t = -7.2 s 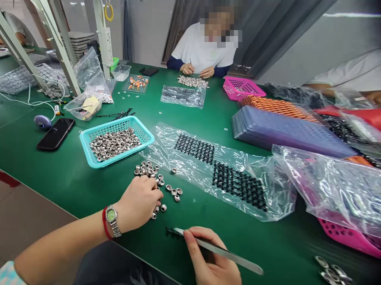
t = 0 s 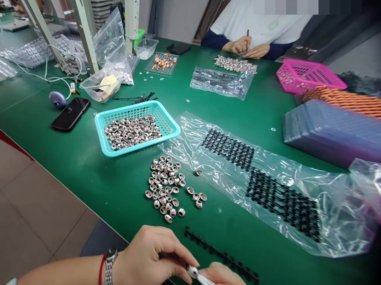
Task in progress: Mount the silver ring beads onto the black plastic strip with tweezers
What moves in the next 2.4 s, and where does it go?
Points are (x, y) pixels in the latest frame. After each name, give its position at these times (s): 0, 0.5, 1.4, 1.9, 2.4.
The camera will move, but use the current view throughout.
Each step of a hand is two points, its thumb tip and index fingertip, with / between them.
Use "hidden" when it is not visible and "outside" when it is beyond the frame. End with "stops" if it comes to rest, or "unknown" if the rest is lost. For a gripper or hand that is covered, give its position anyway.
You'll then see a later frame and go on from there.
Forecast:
left hand: (200, 283)/(203, 273) outside/(198, 272) (156, 190)/(168, 200) (184, 243)/(184, 249) (181, 247)/(185, 247)

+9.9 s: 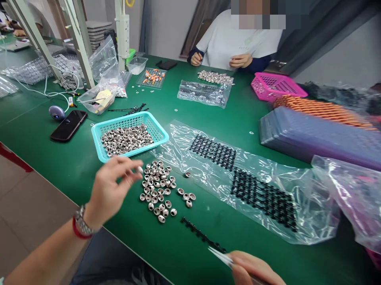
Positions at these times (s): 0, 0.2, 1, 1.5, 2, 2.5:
metal tweezers: hidden (257, 265) (290, 283) (292, 277) (286, 269) outside
black plastic strip: (204, 237) (204, 237) (242, 254) (244, 254) (250, 250) (248, 247)
left hand: (139, 173)/(145, 165) (146, 163)/(153, 158) (187, 220)/(198, 225) (179, 241)/(197, 245) (206, 269)/(207, 267) (206, 264)/(211, 265)

